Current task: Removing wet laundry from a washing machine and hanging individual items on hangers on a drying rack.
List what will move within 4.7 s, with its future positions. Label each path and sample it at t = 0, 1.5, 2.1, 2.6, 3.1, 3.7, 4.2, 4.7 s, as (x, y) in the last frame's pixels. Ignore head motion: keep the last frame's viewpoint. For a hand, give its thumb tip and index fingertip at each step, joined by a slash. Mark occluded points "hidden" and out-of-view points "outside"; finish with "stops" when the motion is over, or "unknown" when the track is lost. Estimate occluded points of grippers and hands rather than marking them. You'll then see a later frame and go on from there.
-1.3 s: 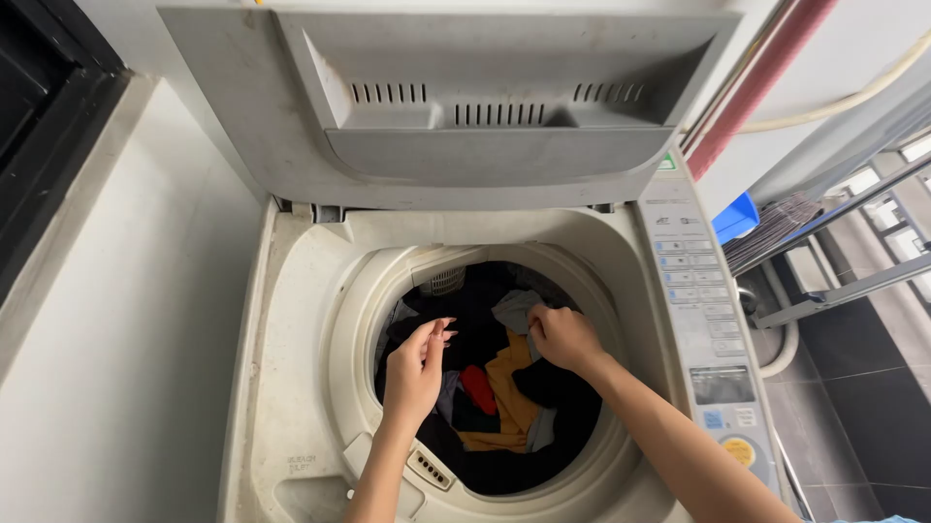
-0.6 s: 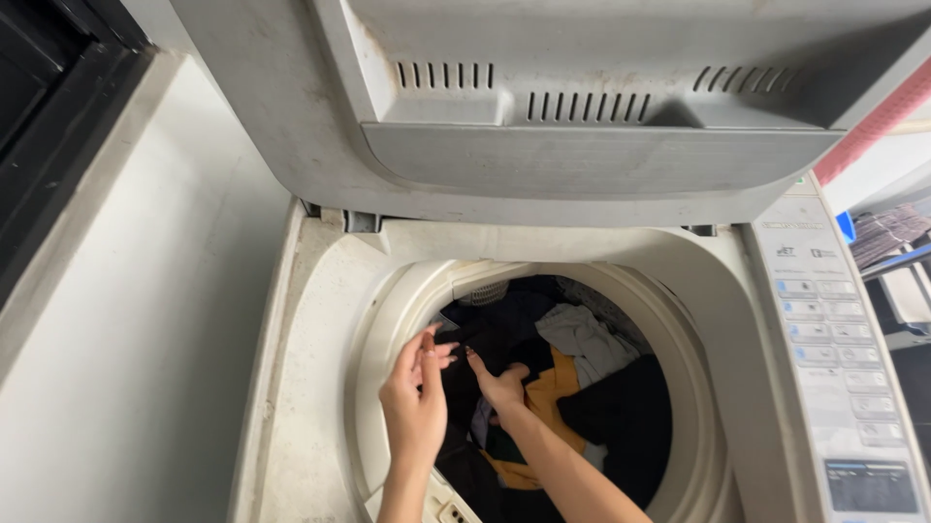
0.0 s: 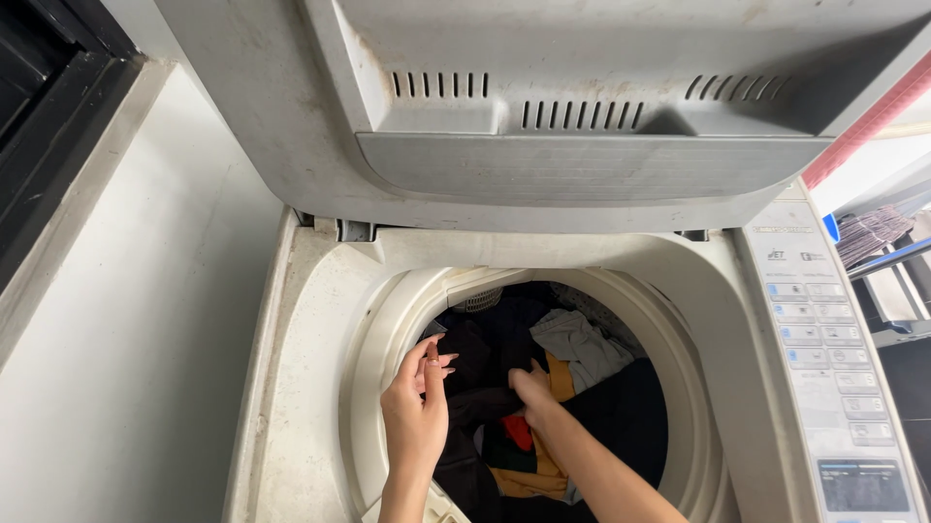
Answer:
black sweatpants: (483, 381) outside hidden hidden hidden hidden (592, 501) hidden
left hand: (433, 361)/(440, 339) (611, 393)/(557, 316) unknown
right hand: (515, 385)/(535, 359) outside outside outside outside outside/(805, 418) (631, 388)/(631, 352) (773, 386)/(782, 288)

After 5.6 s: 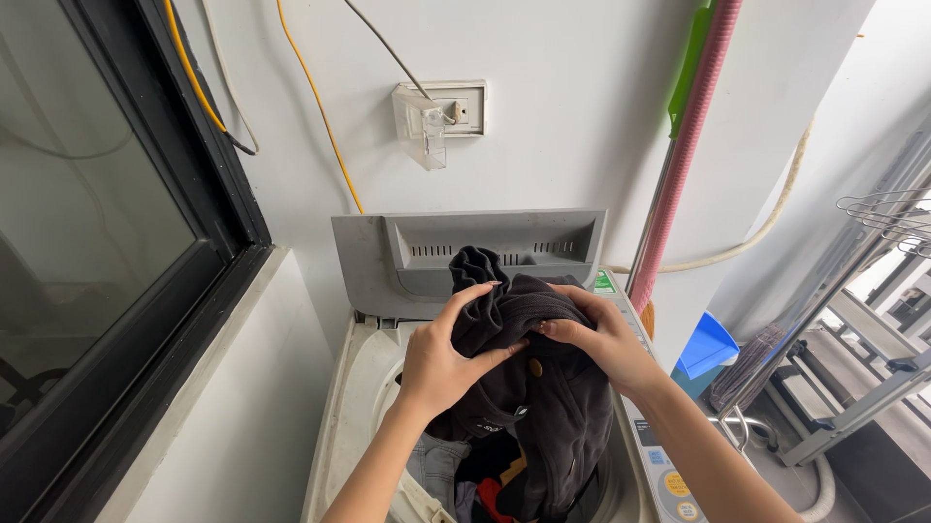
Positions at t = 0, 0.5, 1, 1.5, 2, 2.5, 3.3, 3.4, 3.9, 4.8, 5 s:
black sweatpants: (531, 370) (519, 330) (487, 297) (529, 310) (616, 335) (790, 390) outside outside outside outside outside
left hand: (519, 350)/(494, 281) (475, 286)/(446, 248) (432, 255)/(385, 227) (405, 307)/(354, 290) (479, 320)/(431, 292) (643, 322)/(594, 287) outside outside outside outside outside
right hand: (535, 330)/(526, 291) (549, 390)/(586, 302) (546, 378)/(551, 387) (633, 368)/(624, 365) (737, 423)/(728, 411) (914, 510)/(913, 486) outside outside outside outside outside

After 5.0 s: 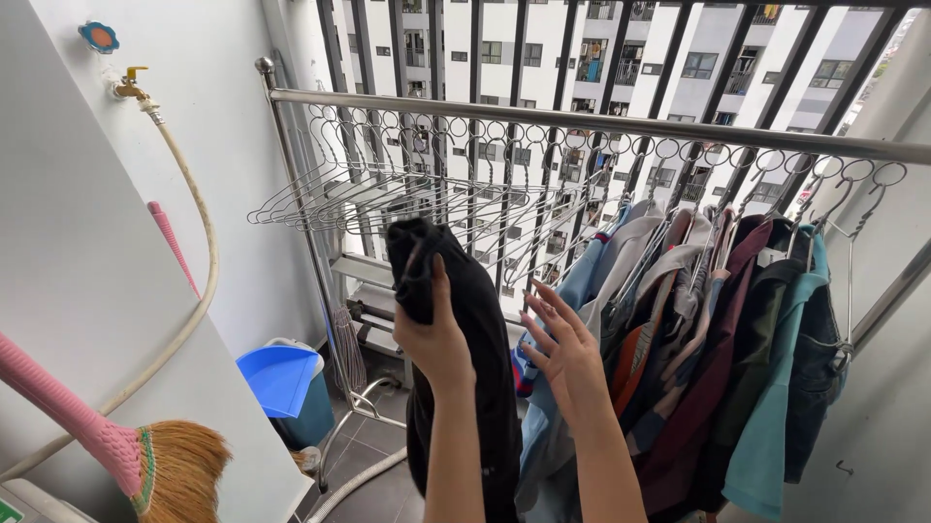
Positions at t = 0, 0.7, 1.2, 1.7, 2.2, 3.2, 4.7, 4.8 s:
black sweatpants: (468, 356) (481, 342) (507, 367) (517, 397) (533, 385) (535, 389) (443, 356) (450, 351)
left hand: (443, 276)/(427, 270) (454, 291)/(480, 310) (395, 271)/(411, 295) (405, 312)/(393, 314) (415, 361)/(430, 323) (397, 298)/(389, 276) (384, 249)/(385, 239) (381, 248)/(382, 238)
right hand: (546, 312)/(542, 286) (513, 284)/(503, 285) (629, 275)/(625, 272) (663, 273)/(664, 261) (674, 263)/(667, 256) (699, 284)/(690, 273) (558, 246)/(587, 252) (562, 257)/(570, 255)

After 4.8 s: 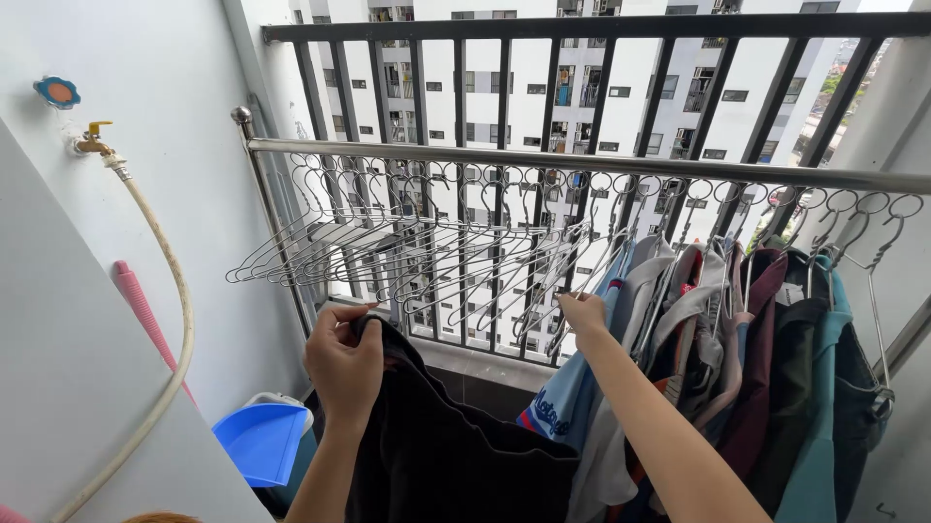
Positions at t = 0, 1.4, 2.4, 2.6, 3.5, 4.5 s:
black sweatpants: (451, 443) (472, 467) (463, 506) (432, 501) outside (473, 486)
metal wire hanger: (582, 269) (630, 328) (687, 425) (661, 438) (580, 458) (678, 467)
left hand: (366, 325)/(366, 314) (397, 313)/(397, 302) (365, 309)/(364, 305) (349, 305)/(345, 303) (434, 328)/(439, 319) (523, 361)/(545, 275)
right hand: (559, 302)/(566, 298) (623, 341)/(624, 336) outside outside (628, 493)/(619, 491) (705, 485)/(684, 497)

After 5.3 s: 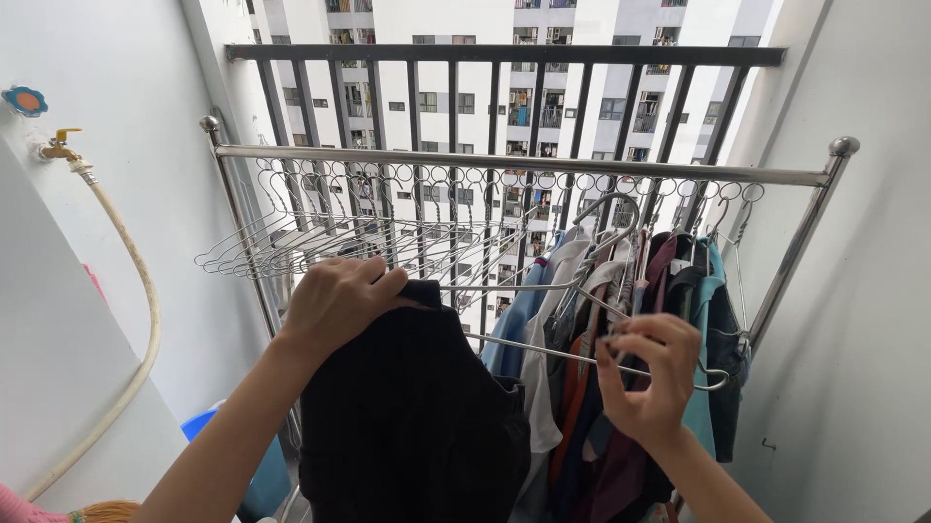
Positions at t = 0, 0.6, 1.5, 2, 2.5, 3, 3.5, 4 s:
black sweatpants: (412, 414) (402, 414) (455, 407) (500, 403) (497, 416) (478, 423) (469, 416) (477, 419)
metal wire hanger: (560, 317) (568, 307) (448, 278) (469, 297) (521, 320) (507, 322) (496, 313) (510, 298)
left hand: (419, 301)/(390, 279) (416, 296)/(381, 286) (295, 319)/(290, 297) (331, 342)/(323, 323) (379, 336)/(369, 322) (366, 343)/(354, 334) (319, 306)/(319, 309) (289, 324)/(300, 309)
right hand: (600, 344)/(614, 347) (489, 415)/(489, 394) (686, 332)/(690, 353) (739, 275)/(746, 325) (657, 305)/(654, 302) (637, 369)/(627, 362) (632, 362)/(638, 350) (646, 347)/(650, 335)

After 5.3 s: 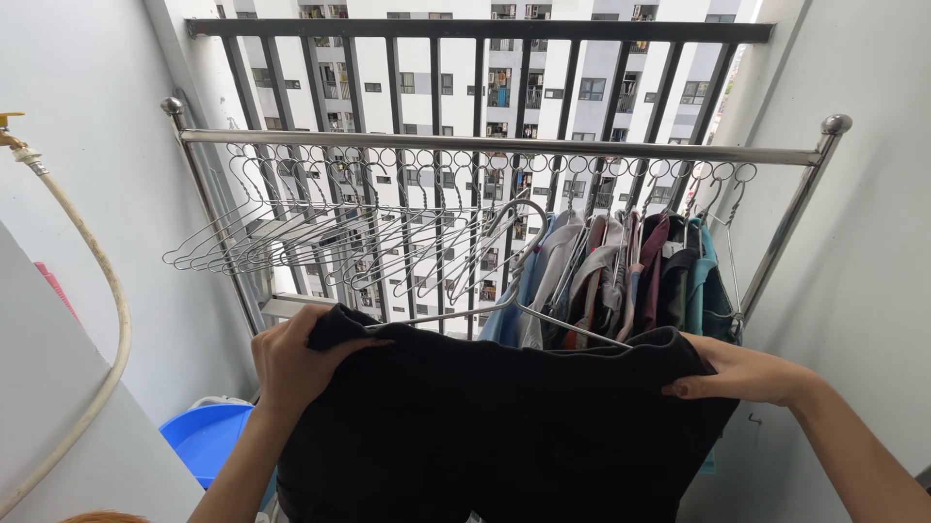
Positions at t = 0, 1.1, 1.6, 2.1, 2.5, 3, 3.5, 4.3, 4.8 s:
black sweatpants: (495, 429) (495, 481) (465, 445) (466, 397) (506, 347) (518, 340) (517, 322) (520, 310) (520, 318)
metal wire hanger: (509, 320) (482, 360) (487, 337) (501, 281) (523, 260) (535, 256) (539, 232) (541, 219) (531, 223)
left hand: (373, 337)/(336, 317) (388, 329)/(386, 325) (382, 340)/(387, 337) (424, 307)/(425, 293) (480, 292)/(467, 267) (489, 285)/(482, 282) (494, 281)/(486, 280) (498, 286)/(492, 289) (499, 277)/(493, 281)
right hand: (675, 383)/(654, 376) (552, 473)/(554, 464) (471, 425)/(484, 397) (498, 376)/(506, 359) (535, 357)/(548, 345) (544, 353)/(554, 340) (544, 319)/(557, 308) (540, 297)/(539, 290) (536, 294)/(530, 282)

